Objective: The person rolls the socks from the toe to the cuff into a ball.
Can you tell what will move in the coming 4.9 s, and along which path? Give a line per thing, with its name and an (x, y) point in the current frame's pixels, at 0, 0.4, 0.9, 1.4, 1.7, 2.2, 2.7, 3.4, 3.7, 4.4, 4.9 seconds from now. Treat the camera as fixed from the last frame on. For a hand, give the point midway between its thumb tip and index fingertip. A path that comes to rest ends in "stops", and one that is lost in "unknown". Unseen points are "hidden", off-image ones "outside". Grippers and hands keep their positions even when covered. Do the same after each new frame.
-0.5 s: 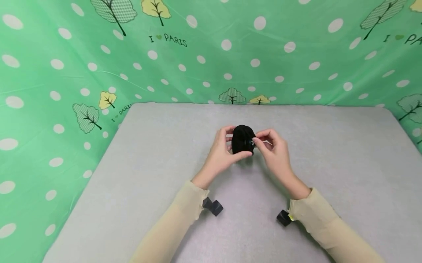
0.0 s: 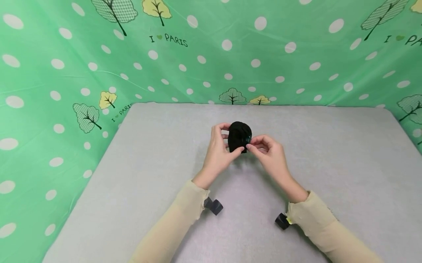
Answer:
black rolled sock bundle: (239, 137) (236, 139) (240, 140) (252, 142) (253, 144) (257, 140) (254, 140) (244, 144) (238, 144) (235, 145) (243, 145)
left hand: (234, 136) (230, 134) (235, 137) (240, 142) (238, 144) (240, 147) (235, 148) (244, 139) (239, 139) (234, 140) (238, 141)
right hand: (248, 144) (244, 151) (248, 142) (250, 138) (250, 139) (254, 136) (252, 137) (245, 143) (250, 143) (248, 151) (256, 143)

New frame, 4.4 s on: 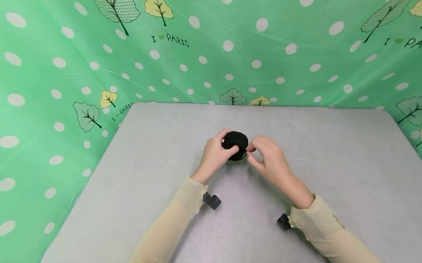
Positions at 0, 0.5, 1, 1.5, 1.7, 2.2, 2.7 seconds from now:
black rolled sock bundle: (235, 145) (244, 145) (241, 147) (247, 143) (249, 141) stops
left hand: (235, 140) (238, 141) (237, 143) (241, 140) (243, 143) (244, 144) (245, 146)
right hand: (248, 151) (256, 143) (255, 147) (250, 142) (253, 140) (255, 141) (252, 147)

